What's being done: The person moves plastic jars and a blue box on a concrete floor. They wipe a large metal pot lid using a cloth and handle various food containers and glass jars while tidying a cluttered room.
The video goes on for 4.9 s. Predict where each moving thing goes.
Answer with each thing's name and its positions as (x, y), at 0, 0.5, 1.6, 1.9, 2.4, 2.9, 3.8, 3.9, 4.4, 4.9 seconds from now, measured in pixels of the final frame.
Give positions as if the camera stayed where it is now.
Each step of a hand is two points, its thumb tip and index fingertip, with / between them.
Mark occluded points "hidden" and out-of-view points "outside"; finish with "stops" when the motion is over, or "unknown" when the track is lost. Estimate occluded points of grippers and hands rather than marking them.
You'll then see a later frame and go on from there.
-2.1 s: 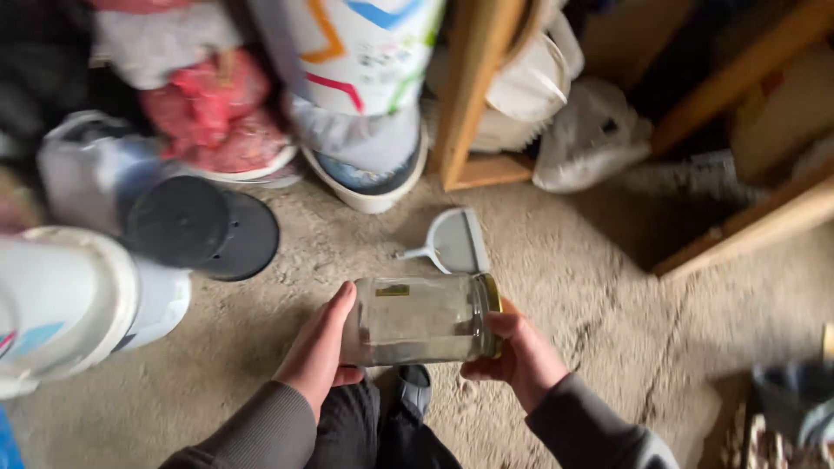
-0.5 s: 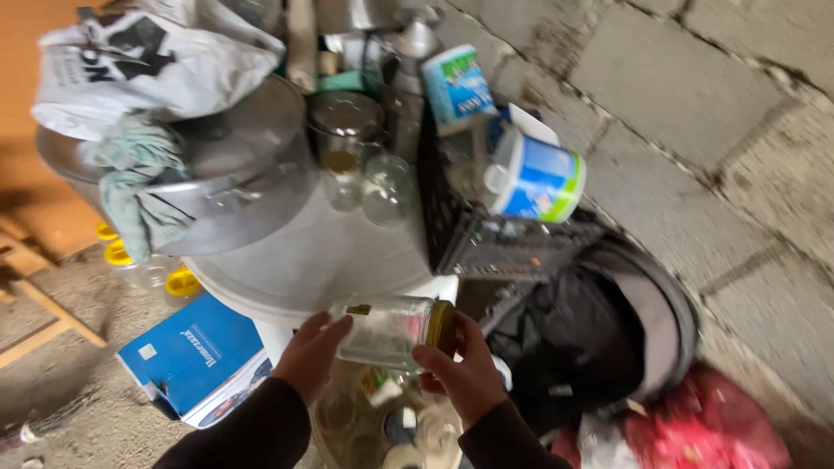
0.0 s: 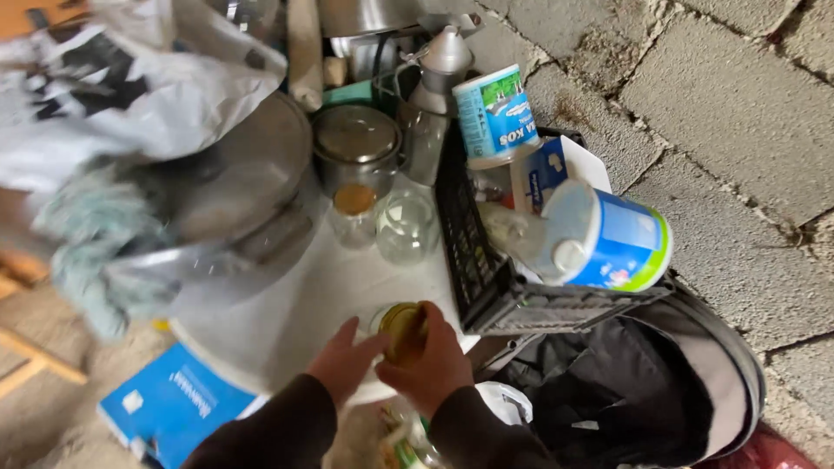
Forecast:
glass jar with gold lid: (399, 332) (378, 271) (369, 244) stops
left hand: (390, 337)/(356, 320) (352, 268)/(354, 263) (362, 267)/(363, 286) (405, 319)/(408, 337) outside outside outside outside outside outside
right hand: (382, 370)/(420, 307) (358, 289)/(394, 244) (395, 302)/(423, 284) (436, 395)/(446, 384) outside unknown

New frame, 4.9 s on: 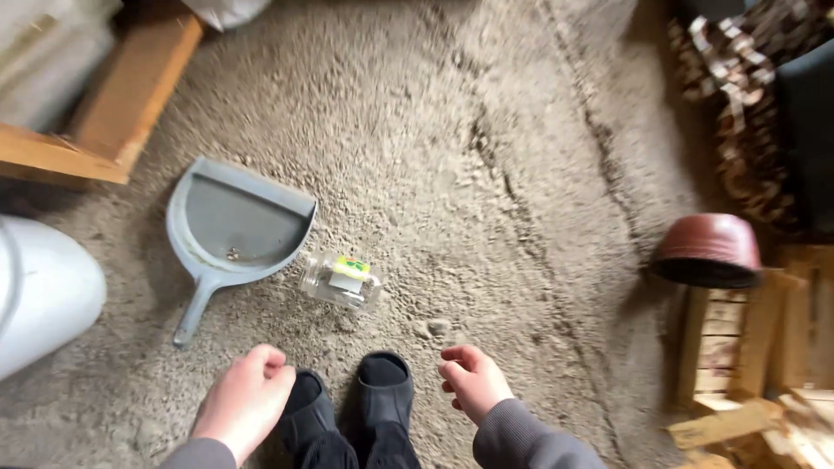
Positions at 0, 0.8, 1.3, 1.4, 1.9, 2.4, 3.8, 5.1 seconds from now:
lidless glass jar with green label: (343, 281) (333, 289) (337, 340) (330, 350) (268, 455) outside hidden hidden
left hand: (288, 366)/(287, 363) (306, 285)/(317, 284) (287, 368)/(301, 367) (270, 384)/(283, 384) outside outside unknown
right hand: (443, 365)/(439, 357) (365, 296)/(361, 289) (369, 304)/(352, 321) (363, 316)/(359, 329) (294, 431)/(294, 409) outside unknown

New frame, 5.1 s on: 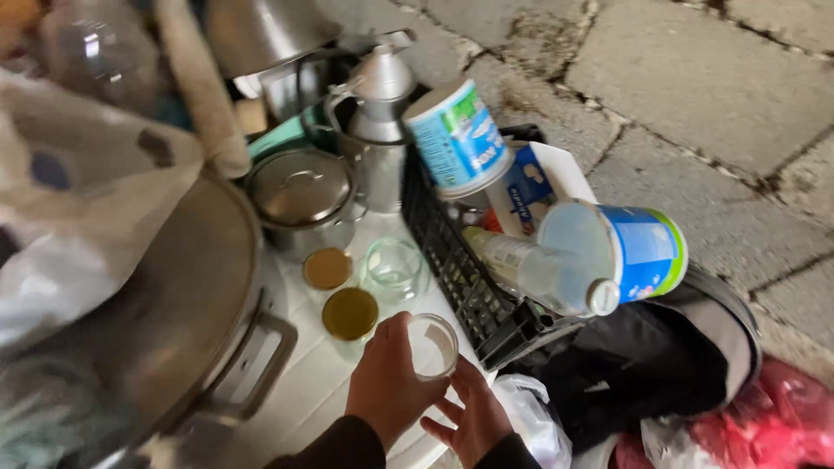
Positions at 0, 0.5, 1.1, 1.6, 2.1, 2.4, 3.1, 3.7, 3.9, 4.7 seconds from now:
lidless glass jar with green label: (425, 349) (421, 329) (407, 336) (405, 336) (405, 336) hidden hidden hidden hidden hidden
left hand: (448, 374)/(409, 320) (434, 355)/(413, 304) (401, 362)/(399, 306) (404, 358)/(409, 312) outside outside outside outside outside unknown
right hand: (455, 359)/(439, 351) (457, 340)/(448, 336) (437, 349)/(433, 338) (482, 412)/(468, 401) outside outside outside unknown

